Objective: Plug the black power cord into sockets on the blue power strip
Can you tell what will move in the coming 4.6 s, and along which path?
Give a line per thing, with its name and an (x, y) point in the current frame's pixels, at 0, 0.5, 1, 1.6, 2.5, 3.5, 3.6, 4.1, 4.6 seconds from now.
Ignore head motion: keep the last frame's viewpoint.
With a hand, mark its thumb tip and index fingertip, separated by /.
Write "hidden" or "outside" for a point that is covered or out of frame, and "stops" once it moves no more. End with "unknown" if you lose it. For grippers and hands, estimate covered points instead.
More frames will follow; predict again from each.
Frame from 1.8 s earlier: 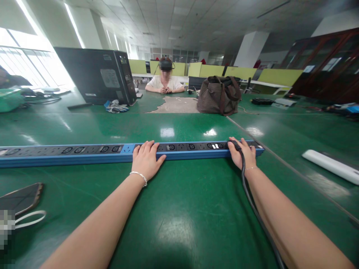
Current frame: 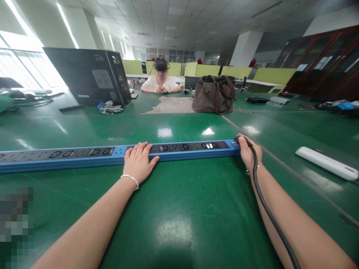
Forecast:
black power cord with plug: (258, 190) (254, 190) (254, 190) (252, 192) (250, 191) (245, 192) (245, 192) (243, 193) (258, 189)
right hand: (241, 139)/(237, 137) (235, 140)/(231, 139) (232, 142)/(231, 138) (233, 143)/(233, 138) (230, 140)/(226, 138) (224, 143)/(223, 138) (224, 143)/(224, 138) (225, 143)/(224, 139) (244, 136)/(237, 135)

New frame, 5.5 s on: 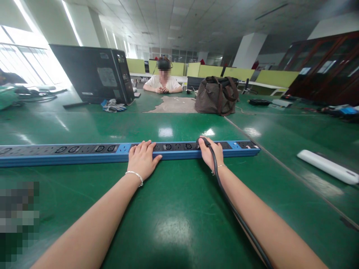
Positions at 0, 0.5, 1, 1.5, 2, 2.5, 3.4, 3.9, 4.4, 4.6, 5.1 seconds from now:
black power cord with plug: (222, 190) (214, 191) (215, 194) (214, 193) (219, 189) (194, 191) (160, 193) stops
left hand: (160, 155)/(155, 144) (160, 155)/(155, 144) (160, 155)/(155, 144) (160, 155)/(154, 143) (160, 155)/(154, 143) (159, 155)/(151, 140) (153, 150)/(152, 140) (160, 153)/(162, 142) (160, 148)/(162, 142) stops
right hand: (201, 140)/(199, 138) (198, 144)/(199, 139) (197, 145)/(199, 139) (197, 146)/(198, 140) (202, 140)/(202, 137) (171, 145)/(172, 141) (154, 146)/(157, 143) (162, 150)/(158, 141) (173, 151)/(170, 145) stops

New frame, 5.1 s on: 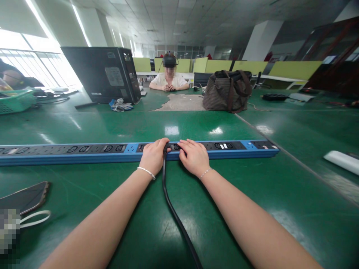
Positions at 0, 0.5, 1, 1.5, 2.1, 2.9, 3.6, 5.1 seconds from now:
black power cord with plug: (166, 194) (157, 191) (120, 201) (116, 202) (120, 203) (118, 205) (121, 209) (114, 204)
left hand: (169, 148)/(169, 142) (154, 137)/(151, 129) (128, 146)/(126, 138) (131, 148)/(129, 140) (131, 150)/(131, 142) (122, 144)/(125, 143) (133, 145)/(135, 140) (101, 129)/(100, 125)

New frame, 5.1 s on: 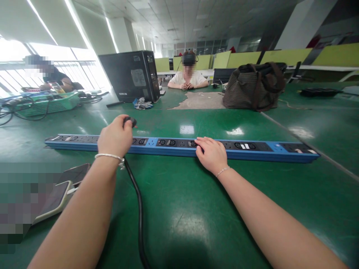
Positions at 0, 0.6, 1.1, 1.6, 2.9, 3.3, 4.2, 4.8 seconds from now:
black power cord with plug: (137, 188) (111, 194) (112, 197) (117, 207) hidden hidden hidden (118, 207)
left hand: (129, 124)/(128, 120) (118, 137)/(119, 134) (122, 138)/(122, 136) (123, 137)/(124, 136) unknown

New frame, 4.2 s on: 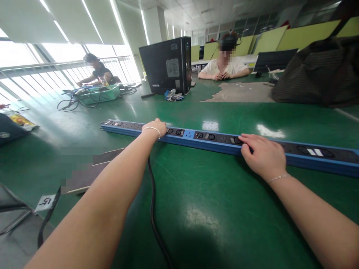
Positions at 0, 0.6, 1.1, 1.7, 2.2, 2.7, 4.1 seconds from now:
black power cord with plug: hidden (153, 189) (156, 190) (156, 189) (153, 187) (142, 172) (169, 186)

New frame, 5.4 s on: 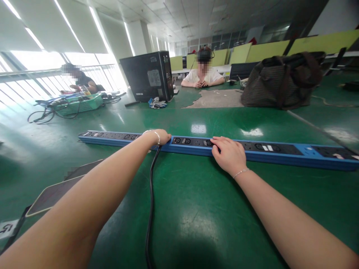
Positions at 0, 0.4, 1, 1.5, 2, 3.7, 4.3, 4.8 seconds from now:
black power cord with plug: (152, 194) (153, 194) (151, 191) (156, 185) (187, 192) (189, 189) (182, 187) (187, 187)
left hand: (171, 137)/(165, 140) (171, 135)/(164, 140) (169, 135)/(164, 139) (167, 113)/(164, 122) (193, 137)/(187, 149) (185, 147)/(185, 145) stops
right hand: (215, 146)/(210, 141) (216, 146)/(210, 141) (215, 145)/(210, 141) (215, 145)/(210, 142) (185, 151)/(187, 160) (196, 138)/(190, 143) (191, 138)/(182, 145) (194, 139)/(190, 144)

